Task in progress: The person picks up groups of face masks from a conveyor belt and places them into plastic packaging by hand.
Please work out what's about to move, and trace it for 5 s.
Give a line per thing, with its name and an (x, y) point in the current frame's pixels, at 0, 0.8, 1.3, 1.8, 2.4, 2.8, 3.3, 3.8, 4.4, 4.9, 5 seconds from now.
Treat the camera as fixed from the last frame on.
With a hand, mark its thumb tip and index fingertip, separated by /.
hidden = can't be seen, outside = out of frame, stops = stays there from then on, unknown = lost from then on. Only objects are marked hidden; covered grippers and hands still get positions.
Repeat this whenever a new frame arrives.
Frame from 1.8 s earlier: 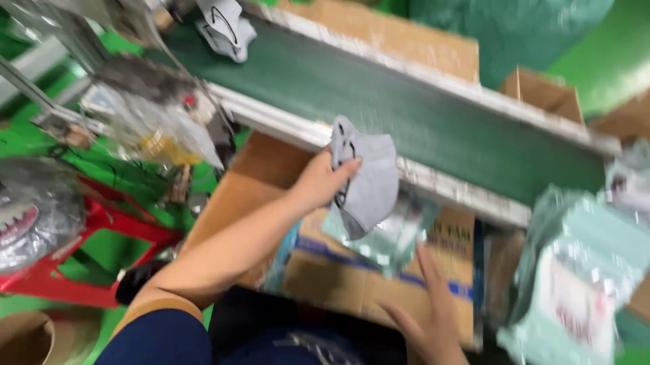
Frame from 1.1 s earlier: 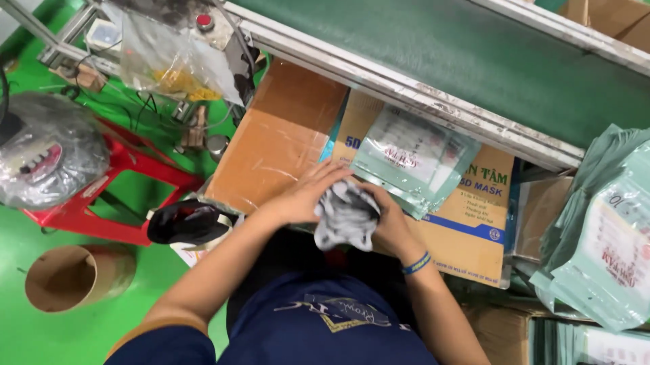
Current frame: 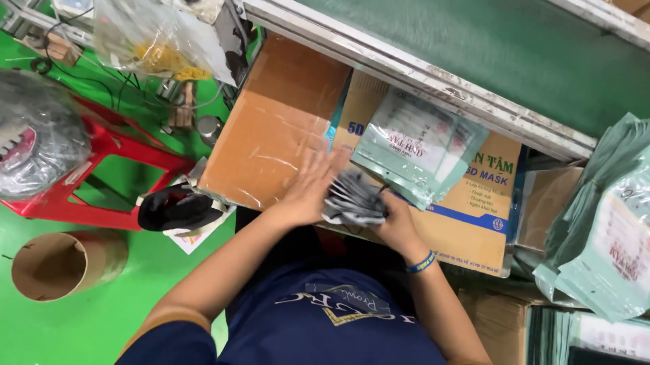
stack of grey face masks: (354, 199) (370, 193) (382, 204) (347, 215) (371, 233) (362, 191) (390, 182) (406, 281) (412, 271) (408, 268) (423, 266)
mint green plastic mask pouch: (418, 142) (418, 142) (418, 142) (412, 150) (405, 149) (426, 184) (409, 197) (408, 296) (421, 280) (419, 264) (445, 259)
left hand: (340, 215)/(346, 154) (349, 214)/(358, 193) (350, 239)/(358, 177) (332, 217)/(350, 177) (371, 227)/(383, 206) (364, 183)/(375, 165) (374, 186)/(378, 177) (387, 267)/(396, 257) (402, 250)/(397, 236) (383, 239)/(382, 230) (375, 234)/(381, 219)
right hand: (361, 222)/(366, 198) (396, 223)/(401, 190) (361, 231)/(363, 208) (394, 191)/(392, 180) (403, 169)/(392, 158) (403, 181)/(400, 164) (369, 214)/(379, 183) (395, 262)/(390, 243) (428, 248)/(423, 237) (458, 246)/(449, 236) (475, 245)/(467, 235)

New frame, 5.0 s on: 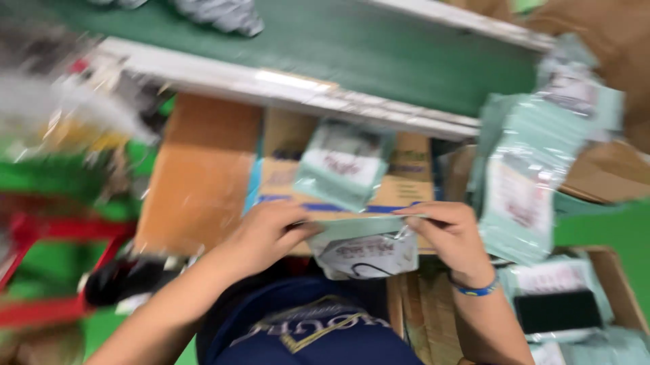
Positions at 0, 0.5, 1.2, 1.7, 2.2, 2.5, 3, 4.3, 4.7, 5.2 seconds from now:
stack of grey face masks: (366, 254) (369, 238) (368, 246) hidden hidden hidden hidden hidden hidden hidden
mint green plastic mask pouch: (365, 247) (390, 224) (383, 229) hidden hidden hidden hidden hidden hidden hidden
stack of grey face masks: (218, 12) (218, 12) (218, 12) outside (204, 7) (299, 109) (303, 224) (311, 249) (333, 225) (317, 256)
left hand: (315, 237)/(317, 221) (337, 225)/(336, 204) (334, 226)/(323, 222) (225, 65)/(213, 11) (228, 20)/(230, 5) (317, 149)/(302, 102) (297, 261)/(298, 204) (305, 246)/(309, 218) (315, 283)/(316, 215) (310, 263)/(319, 217)
right hand: (408, 222)/(399, 215) (392, 225)/(381, 213) (421, 231)/(407, 220) (445, 224)/(439, 222) (354, 189)/(354, 180) (303, 175)/(318, 135) (315, 245)/(318, 218) (316, 259)/(323, 224) (324, 264)/(324, 236) (337, 214)/(339, 209)

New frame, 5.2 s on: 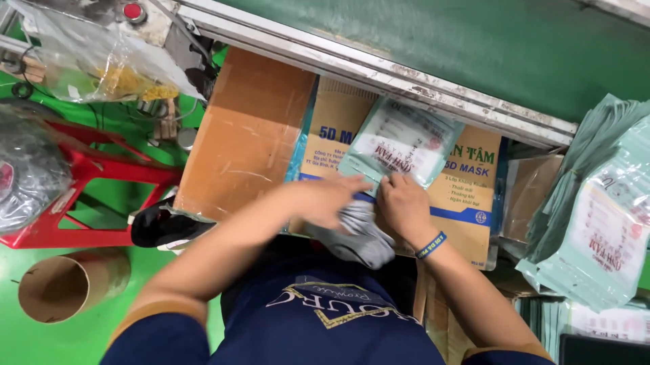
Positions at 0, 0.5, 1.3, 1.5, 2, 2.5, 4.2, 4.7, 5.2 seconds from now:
stack of grey face masks: (355, 233) (367, 242) (345, 199) (370, 161) (382, 251) (374, 242) hidden hidden hidden
mint green plastic mask pouch: (402, 148) (409, 148) (403, 201) (409, 171) (381, 245) (377, 233) hidden hidden hidden
stack of grey face masks: hidden hidden hidden hidden hidden hidden outside (402, 90) (368, 198)
left hand: (345, 235)/(363, 191) (360, 232)/(374, 220) (342, 193)/(356, 178) (363, 177)/(367, 164) (379, 244)/(381, 235) (360, 220)/(362, 209) outside (378, 135)/(370, 77) (354, 210)/(361, 169)
right hand: (382, 191)/(386, 187) (391, 184)/(392, 163) (403, 179)/(398, 168) (365, 179)/(375, 146) (379, 233)/(377, 213) (397, 217)/(393, 205) (473, 198)/(468, 198) (389, 146)/(400, 123) (371, 214)/(371, 171)

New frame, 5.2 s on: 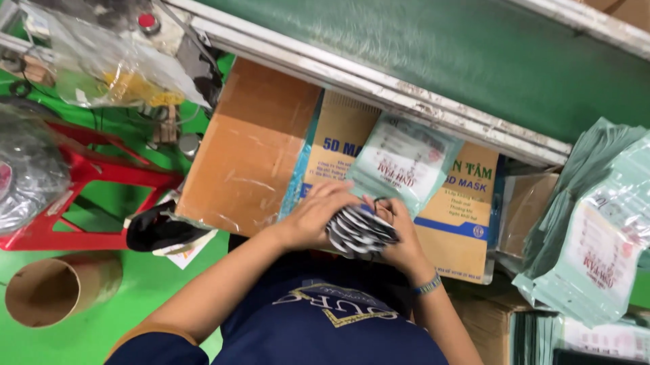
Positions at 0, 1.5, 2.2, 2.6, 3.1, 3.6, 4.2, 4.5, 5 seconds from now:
stack of grey face masks: (361, 229) (366, 250) (383, 193) (385, 259) (396, 269) (404, 270) (489, 205) hidden hidden
mint green plastic mask pouch: (403, 162) (409, 165) (400, 184) (383, 247) (396, 255) (406, 260) (496, 184) hidden hidden
left hand: (347, 234)/(354, 195) (356, 240)/(367, 227) (362, 205)/(375, 198) (367, 252)/(367, 240) (372, 244)/(368, 226) (391, 250)/(390, 238) (351, 195)/(342, 190) (341, 86)/(341, 45) outside
right hand: (363, 238)/(365, 196) (400, 186)/(390, 176) (359, 231)/(360, 210) (386, 244)/(383, 229) (415, 242)/(412, 235) (423, 251)/(418, 239) (552, 203)/(544, 198) (583, 188)/(575, 183) (459, 215)/(458, 210)

